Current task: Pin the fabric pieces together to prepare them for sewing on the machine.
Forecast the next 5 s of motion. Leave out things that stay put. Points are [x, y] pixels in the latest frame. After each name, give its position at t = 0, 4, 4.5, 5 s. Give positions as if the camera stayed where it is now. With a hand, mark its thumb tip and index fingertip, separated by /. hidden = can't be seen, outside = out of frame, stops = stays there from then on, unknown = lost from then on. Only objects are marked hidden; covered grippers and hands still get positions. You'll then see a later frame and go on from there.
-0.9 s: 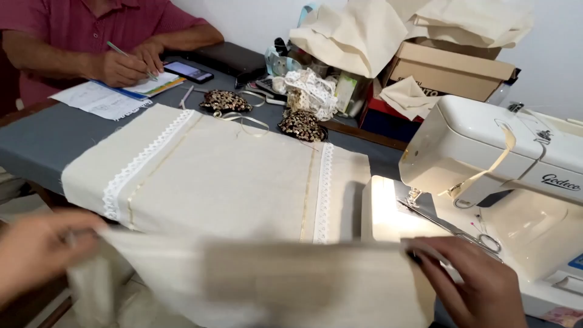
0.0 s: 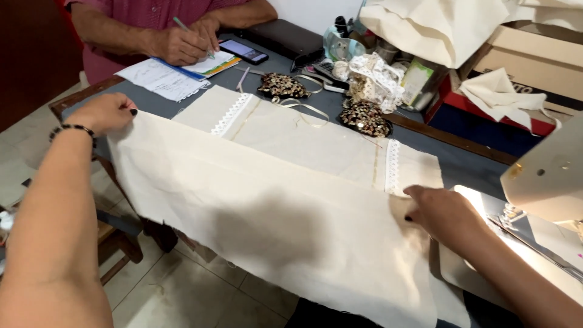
cream rectangular fabric piece: [264, 214] [304, 172] stops
cream fabric piece with uneven edge: [428, 27] [428, 27] outside outside
left hand: [129, 112]/[134, 116] [447, 58]/[450, 40] outside unknown

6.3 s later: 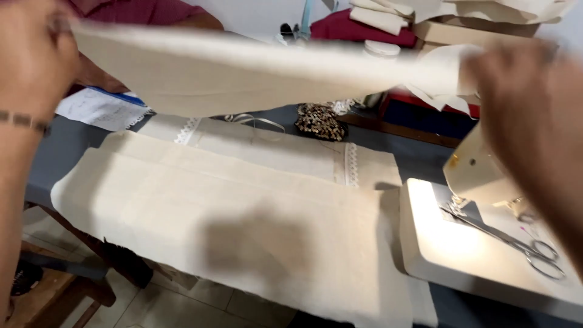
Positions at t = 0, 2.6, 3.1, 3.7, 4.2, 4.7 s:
cream fabric piece with uneven edge: [260, 71] [239, 153] [298, 211] [258, 210] [283, 223] [275, 240]
right hand: [501, 92]/[483, 75] [428, 150]/[400, 136] [547, 221]/[530, 216] [401, 240]/[377, 209] [390, 256]/[376, 245] [395, 259]/[391, 245]

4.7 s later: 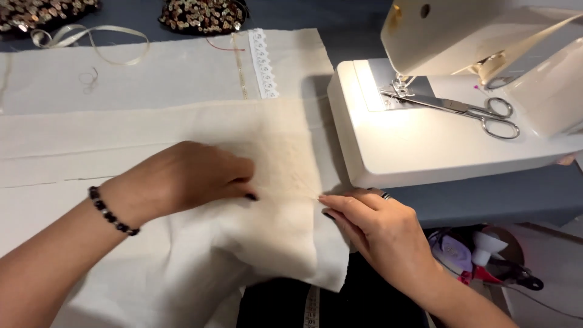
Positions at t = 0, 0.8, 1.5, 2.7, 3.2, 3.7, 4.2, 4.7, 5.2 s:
cream fabric piece with uneven edge: [173, 251] [196, 251] [177, 204] [177, 270] [183, 274] [178, 271] [155, 211] stops
left hand: [257, 195]/[226, 190] [289, 205]/[301, 214] [277, 212]/[297, 211] [259, 210]/[282, 206] [252, 216]/[276, 204] [267, 213]/[241, 217] [278, 198]/[270, 203] [258, 189]/[266, 203] [258, 205]/[276, 203]
right hand: [333, 214]/[325, 199] [357, 211]/[337, 208] [357, 224]/[344, 219] [346, 217]/[319, 212] [346, 215]/[313, 210] [339, 226]/[327, 210] [310, 203]/[320, 199] [313, 202]/[315, 198] [324, 204]/[324, 205]

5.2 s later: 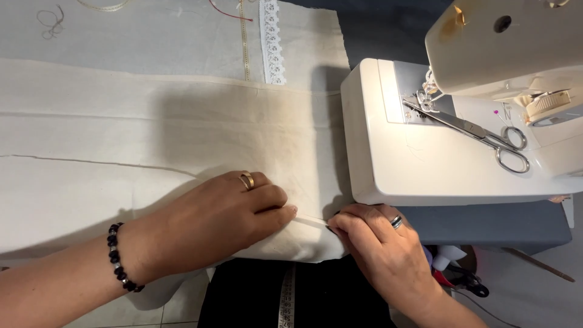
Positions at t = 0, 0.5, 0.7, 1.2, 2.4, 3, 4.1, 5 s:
cream fabric piece with uneven edge: [132, 205] [137, 206] [135, 207] [139, 206] [172, 248] [179, 250] [191, 253] [217, 239]
left hand: [259, 212]/[283, 213] [251, 220]/[294, 212] [248, 218]/[296, 213] [246, 212]/[302, 213] [218, 177]/[235, 183] [185, 182]/[232, 187] [164, 197]/[224, 194] [161, 190]/[164, 175]
right hand: [338, 221]/[337, 221] [351, 224]/[322, 220] [353, 227]/[319, 219] [352, 248]/[345, 226] [314, 215]/[298, 198] [284, 202]/[260, 187] [359, 228]/[329, 224] [388, 223]/[388, 217]

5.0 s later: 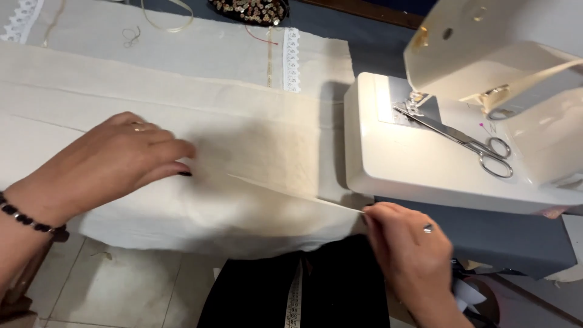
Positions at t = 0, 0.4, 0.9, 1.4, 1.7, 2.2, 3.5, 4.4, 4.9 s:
cream fabric piece with uneven edge: [223, 214] [293, 222] [316, 233] [332, 220] [334, 216] [336, 215] [287, 222] [272, 272] [321, 244]
left hand: [184, 172]/[188, 161] [265, 187]/[262, 200] [276, 202]/[305, 210] [312, 208]/[330, 204] [310, 206]/[329, 198] [313, 208]/[330, 203] [210, 233]/[216, 234] [121, 309]/[113, 308] [176, 202]/[141, 229]
right hand: [373, 217]/[373, 211] [502, 237]/[499, 235] [378, 234]/[382, 213] [393, 224]/[377, 218] [388, 225]/[370, 214] [369, 217]/[349, 208] [353, 213]/[344, 206] [383, 233]/[370, 223] [478, 259]/[480, 248]

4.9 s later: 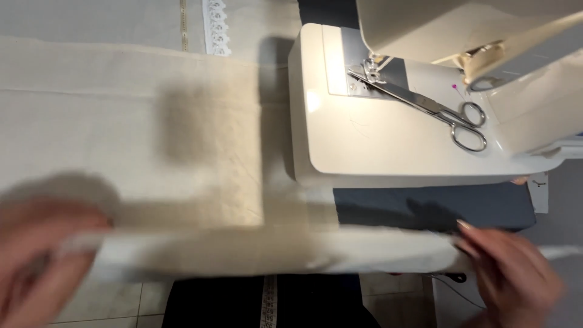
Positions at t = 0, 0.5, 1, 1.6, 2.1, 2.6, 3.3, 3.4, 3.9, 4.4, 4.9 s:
cream fabric piece with uneven edge: [287, 252] [244, 219] [243, 219] [245, 218] [247, 218] [224, 217] [195, 213] [198, 209] [279, 232] [266, 231] [246, 229]
left hand: [92, 224]/[43, 270] [335, 245]/[353, 225] [358, 229]/[376, 203] [352, 219]/[360, 203] [349, 218]/[359, 204] [328, 210]/[331, 208] [286, 208]/[298, 204] [289, 208]/[297, 205] [242, 207]/[264, 201] [239, 195]/[246, 199] [187, 199]/[225, 186]
right hand: [458, 240]/[462, 230] [410, 223]/[403, 207] [410, 220]/[395, 213] [407, 220]/[382, 210] [425, 228]/[405, 217] [375, 224]/[362, 208] [363, 230]/[348, 210] [356, 231]/[342, 209] [352, 224]/[322, 206] [326, 218]/[299, 199] [310, 213]/[278, 194]

